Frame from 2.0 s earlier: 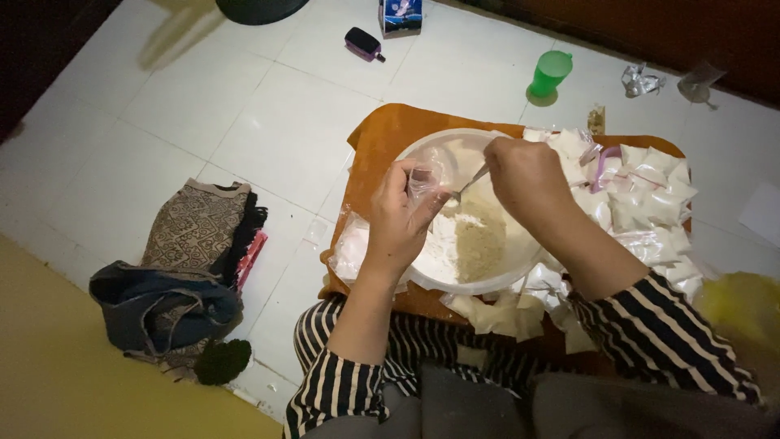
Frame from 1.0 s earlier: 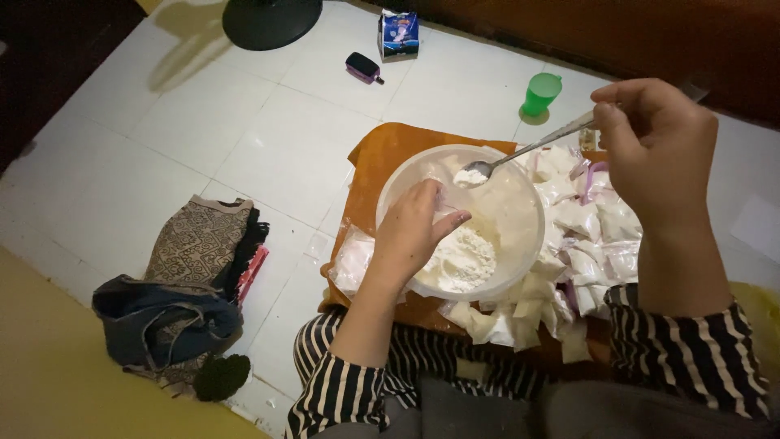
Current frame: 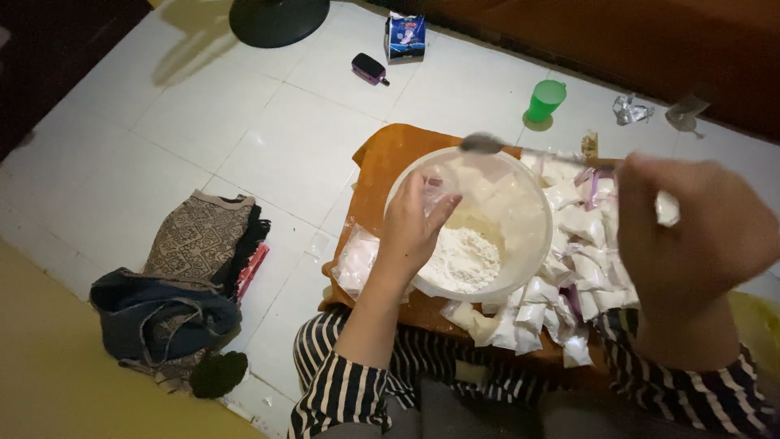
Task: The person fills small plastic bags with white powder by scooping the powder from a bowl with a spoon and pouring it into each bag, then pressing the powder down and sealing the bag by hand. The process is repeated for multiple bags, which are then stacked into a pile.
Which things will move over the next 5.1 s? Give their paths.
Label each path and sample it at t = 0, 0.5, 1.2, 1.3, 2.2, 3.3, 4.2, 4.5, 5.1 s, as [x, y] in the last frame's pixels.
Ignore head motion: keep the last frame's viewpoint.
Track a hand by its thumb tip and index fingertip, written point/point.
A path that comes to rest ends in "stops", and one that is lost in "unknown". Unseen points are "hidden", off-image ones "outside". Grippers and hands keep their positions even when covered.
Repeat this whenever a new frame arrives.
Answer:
long metal spoon: [548, 154] [484, 194] [478, 203] [479, 201] [554, 143] [489, 194] [500, 176] [534, 159] [557, 147]
right hand: [631, 144]/[640, 172] [504, 174]/[507, 190] [495, 178]/[499, 189] [499, 175]/[498, 181] [632, 110]/[640, 105] [509, 164]/[508, 172] [540, 162]/[534, 154] [596, 139]/[594, 128] [636, 120]/[641, 118]

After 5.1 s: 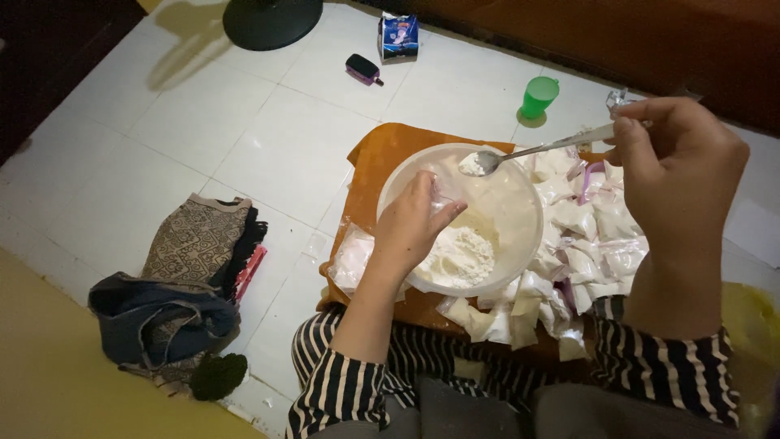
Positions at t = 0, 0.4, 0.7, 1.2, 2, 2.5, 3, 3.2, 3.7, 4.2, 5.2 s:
long metal spoon: [548, 146] [515, 167] [483, 193] [500, 184] [465, 208] [464, 220] [509, 167] [538, 152] [538, 157] [484, 199] [491, 195]
small clear plastic bag: [444, 190] [444, 193] [442, 193] [442, 194] [437, 187] [435, 187] [433, 188] [439, 190] [443, 197] [445, 197] [423, 187]
left hand: [461, 203]/[434, 192] [463, 204]/[437, 191] [463, 203]/[436, 200] [461, 202]/[438, 192] [460, 201]/[440, 188] [459, 198]/[438, 189] [460, 193]/[435, 184] [458, 203]/[432, 188] [466, 211]/[438, 198] [469, 216]/[442, 196] [441, 190]/[432, 182]
right hand: [625, 119]/[629, 117] [580, 140]/[579, 136] [518, 185]/[524, 183] [531, 187]/[535, 183] [479, 194]/[476, 187] [481, 203]/[478, 200] [553, 149]/[548, 141] [596, 133]/[594, 121] [595, 134]/[593, 124] [502, 183]/[496, 157] [508, 173]/[504, 171]

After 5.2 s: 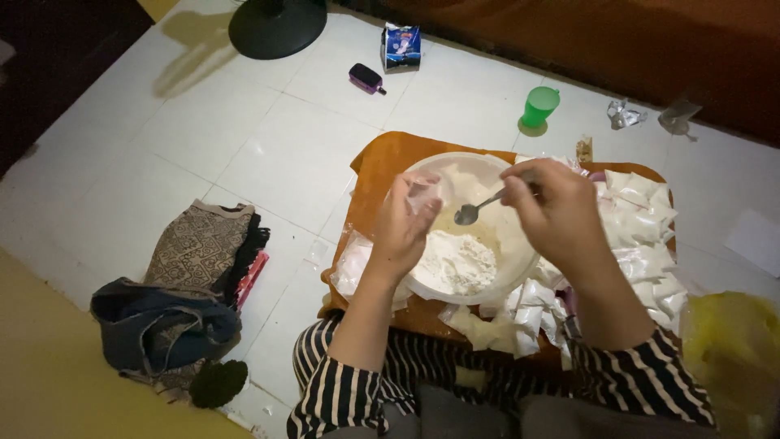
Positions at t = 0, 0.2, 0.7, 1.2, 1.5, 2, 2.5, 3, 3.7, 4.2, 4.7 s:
long metal spoon: [490, 200] [470, 212] [464, 220] [523, 165] [549, 154] [483, 208] [538, 160] [470, 223] [481, 193] [550, 156] [509, 184]
small clear plastic bag: [423, 193] [425, 193] [429, 192] [434, 194] [443, 198] [443, 198] [434, 193] [426, 195] [429, 193] [444, 198] [447, 202]
left hand: [441, 196]/[432, 187] [442, 195]/[432, 185] [448, 197]/[430, 188] [462, 202]/[434, 190] [461, 211]/[437, 200] [463, 211]/[437, 200] [453, 201]/[436, 187] [447, 201]/[436, 192] [446, 197]/[429, 189] [463, 212]/[437, 204] [467, 214]/[439, 203]
right hand: [507, 179]/[503, 177] [478, 199]/[479, 194] [475, 203]/[476, 200] [566, 143]/[558, 143] [604, 133]/[599, 132] [500, 216]/[502, 208] [599, 161]/[600, 163] [479, 205]/[479, 201] [509, 169]/[505, 170] [603, 134]/[596, 133] [549, 165]/[545, 159]

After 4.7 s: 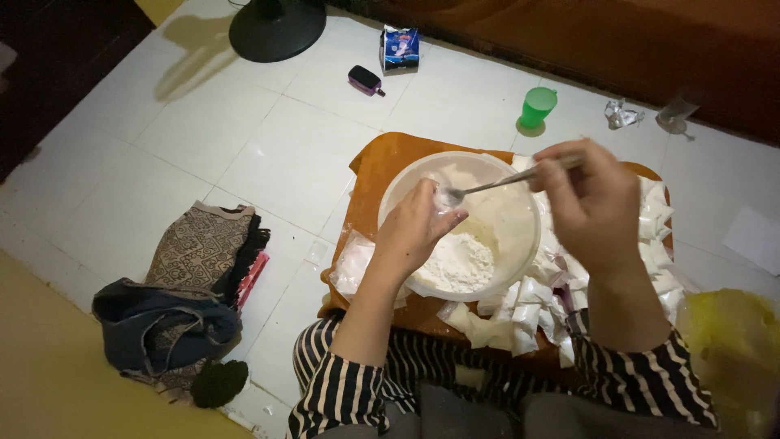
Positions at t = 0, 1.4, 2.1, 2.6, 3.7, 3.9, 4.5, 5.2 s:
long metal spoon: [505, 182] [462, 239] [496, 175] [537, 157] [529, 164] [490, 193] [535, 170] [464, 245]
small clear plastic bag: [444, 200] [424, 192] [426, 191] [433, 192] [437, 197] [436, 198] [426, 193] [424, 192]
left hand: [464, 212]/[436, 202] [443, 197]/[428, 191] [451, 197]/[430, 189] [452, 204]/[431, 191] [458, 209]/[432, 191] [463, 213]/[435, 197] [438, 193]/[428, 184] [438, 196]/[427, 193]
right hand: [544, 162]/[540, 156] [467, 221]/[463, 220] [530, 153]/[526, 150] [581, 143]/[576, 136] [581, 143]/[580, 133] [526, 173]/[524, 177] [583, 160]/[576, 162] [471, 219]/[471, 220]

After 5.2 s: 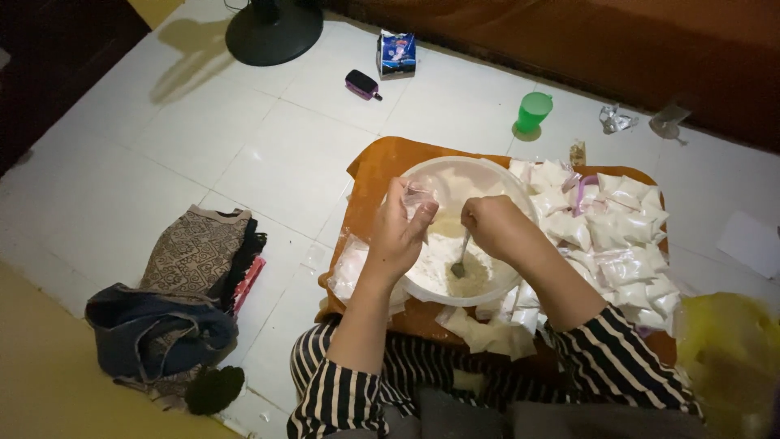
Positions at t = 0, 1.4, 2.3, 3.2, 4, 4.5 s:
long metal spoon: [463, 248] [510, 188] [553, 171] [462, 235] [543, 162] [496, 192]
small clear plastic bag: [423, 195] [437, 205] [432, 199] [424, 200] [433, 204] [435, 208]
left hand: [437, 199]/[426, 196] [457, 217]/[434, 202] [453, 207]/[433, 195] [446, 208]/[427, 195] [457, 220]/[427, 199] [461, 223]/[432, 199]
right hand: [470, 222]/[469, 223] [559, 173]/[558, 165] [597, 153]/[586, 155] [468, 221]/[466, 217] [594, 141]/[586, 140] [533, 176]/[527, 172]

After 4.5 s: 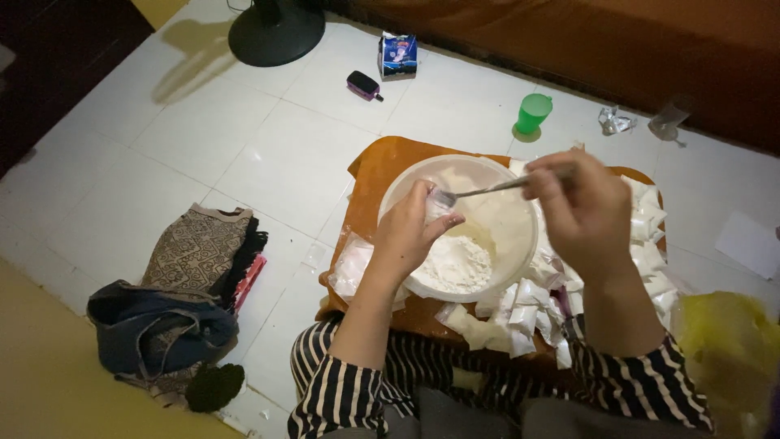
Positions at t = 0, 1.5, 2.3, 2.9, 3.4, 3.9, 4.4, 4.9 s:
long metal spoon: [500, 187] [466, 222] [480, 197] [545, 161] [488, 191] [470, 213] [504, 193] [460, 245]
left hand: [463, 218]/[434, 194] [454, 205]/[432, 182] [457, 205]/[433, 185] [460, 217]/[440, 188] [463, 217]/[441, 188] [460, 207]/[440, 187] [453, 202]/[432, 187] [452, 200]/[432, 188]
right hand: [537, 170]/[531, 166] [475, 206]/[473, 203] [506, 173]/[501, 177] [606, 136]/[595, 133] [530, 169]/[520, 171] [492, 218]/[484, 222] [527, 183]/[517, 178] [467, 232]/[463, 224]

